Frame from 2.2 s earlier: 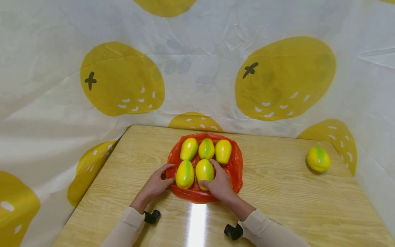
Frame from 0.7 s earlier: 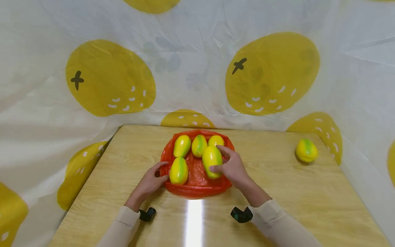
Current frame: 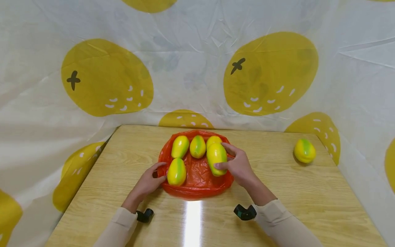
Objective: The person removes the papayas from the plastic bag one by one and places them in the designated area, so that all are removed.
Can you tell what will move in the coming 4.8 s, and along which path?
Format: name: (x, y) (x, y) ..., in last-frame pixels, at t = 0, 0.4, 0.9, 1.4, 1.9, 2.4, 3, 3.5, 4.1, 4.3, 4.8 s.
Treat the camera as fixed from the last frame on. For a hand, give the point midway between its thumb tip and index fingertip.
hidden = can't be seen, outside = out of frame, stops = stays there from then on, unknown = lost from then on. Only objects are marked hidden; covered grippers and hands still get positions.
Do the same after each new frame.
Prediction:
yellow-green papaya: (217, 159) (222, 157) (229, 154) (237, 151) (244, 148) (251, 146) (260, 144) (267, 142) (275, 141) (278, 140) (282, 139)
right hand: (222, 154) (227, 152) (234, 149) (242, 146) (249, 143) (257, 141) (266, 140) (273, 137) (281, 136) (284, 135) (288, 134)

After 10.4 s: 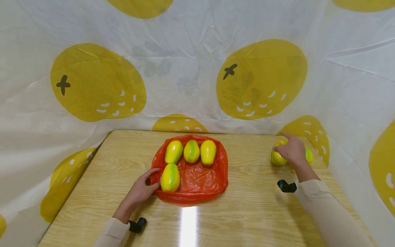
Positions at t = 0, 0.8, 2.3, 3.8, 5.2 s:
right hand: (283, 141) (257, 142) (213, 162) (178, 174) (178, 174)

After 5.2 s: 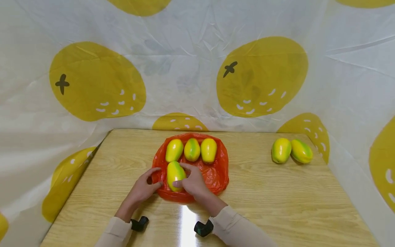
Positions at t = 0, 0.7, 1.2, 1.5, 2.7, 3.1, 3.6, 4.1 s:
yellow-green papaya: (177, 176) (185, 171) (193, 167) (199, 164) (216, 156) (221, 154) (228, 151) (235, 149)
right hand: (180, 173) (190, 168) (199, 163) (205, 160) (222, 153) (228, 151) (235, 148) (242, 146)

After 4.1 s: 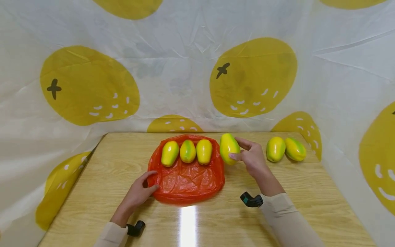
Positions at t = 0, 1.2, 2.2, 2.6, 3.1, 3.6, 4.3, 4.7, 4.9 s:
yellow-green papaya: (230, 149) (243, 145) (252, 144) (255, 144) stops
right hand: (237, 146) (251, 142) (258, 142) (262, 141) stops

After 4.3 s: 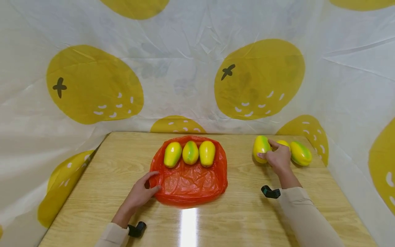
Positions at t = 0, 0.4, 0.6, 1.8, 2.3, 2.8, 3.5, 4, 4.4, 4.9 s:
right hand: (269, 146) (268, 146) (268, 146) (266, 148) (266, 149) (265, 149) (254, 144) (236, 147) (222, 147) (212, 149)

